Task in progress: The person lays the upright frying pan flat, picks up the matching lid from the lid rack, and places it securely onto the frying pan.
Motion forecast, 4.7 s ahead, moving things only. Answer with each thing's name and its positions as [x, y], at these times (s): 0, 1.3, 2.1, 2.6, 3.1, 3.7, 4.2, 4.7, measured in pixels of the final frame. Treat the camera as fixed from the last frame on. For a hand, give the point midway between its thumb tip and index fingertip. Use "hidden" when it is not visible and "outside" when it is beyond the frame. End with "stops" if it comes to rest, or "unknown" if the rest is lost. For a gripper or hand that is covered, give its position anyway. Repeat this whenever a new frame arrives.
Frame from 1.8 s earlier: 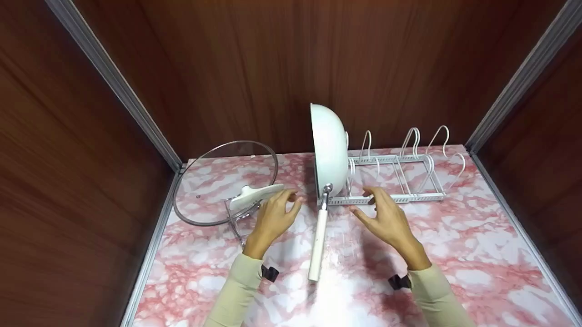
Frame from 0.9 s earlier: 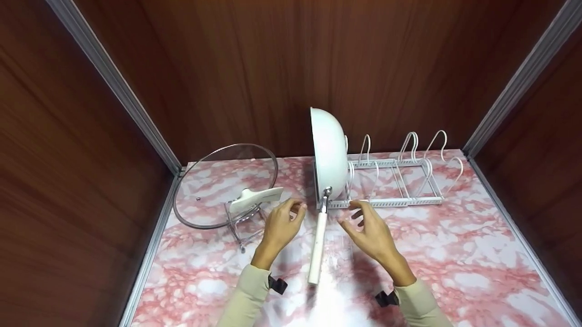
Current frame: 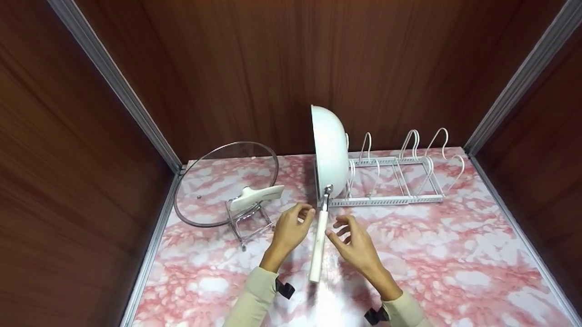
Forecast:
left hand: [318, 206] [330, 212] [333, 213] [335, 212] [336, 211] [340, 210] [337, 213] [336, 215]
right hand: [335, 222] [321, 235] [318, 239] stops

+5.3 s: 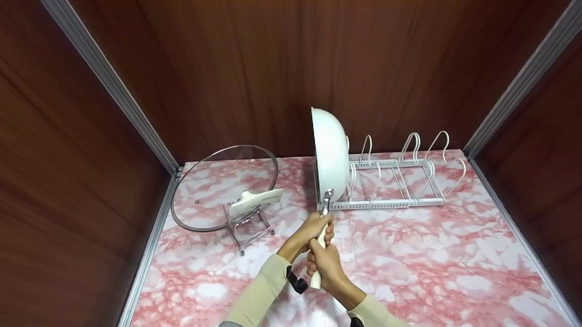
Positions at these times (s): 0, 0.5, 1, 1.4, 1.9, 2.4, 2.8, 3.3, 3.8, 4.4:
white frying pan with dark interior: [330, 158] [330, 158] [330, 157] [329, 155] [329, 154] [328, 153] [328, 152] [329, 149] [330, 146] [331, 144]

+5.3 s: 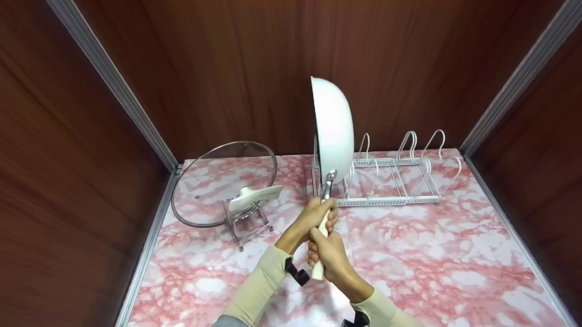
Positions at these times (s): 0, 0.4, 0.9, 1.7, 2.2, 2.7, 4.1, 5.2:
white frying pan with dark interior: [333, 134] [335, 130] [337, 126] [339, 120] [341, 119] [338, 117] [328, 120] [326, 121]
left hand: [339, 205] [340, 205] [344, 204] [349, 199] [352, 199] [351, 198] [343, 196] [345, 196]

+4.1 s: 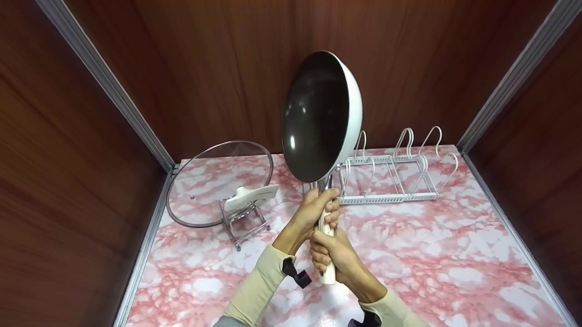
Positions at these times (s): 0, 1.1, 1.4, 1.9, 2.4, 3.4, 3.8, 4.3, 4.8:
white frying pan with dark interior: [323, 118] [322, 120] [319, 118] [322, 117] [324, 117] [324, 120] [327, 123] [333, 125] [334, 127]
right hand: [317, 236] [314, 233] [316, 242] [315, 244] [317, 248] [320, 252] [317, 251] [313, 247] [318, 241]

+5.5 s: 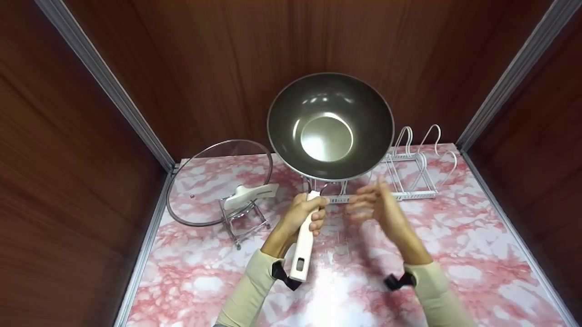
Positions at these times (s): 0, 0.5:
right hand: [372, 182] [398, 146]

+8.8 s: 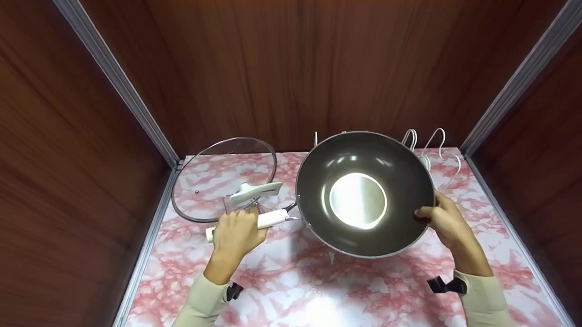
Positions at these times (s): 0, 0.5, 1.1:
white frying pan with dark interior: [364, 194] [363, 201] [360, 210]
left hand: [261, 220] [259, 224] [255, 232]
right hand: [419, 200] [418, 207] [415, 214]

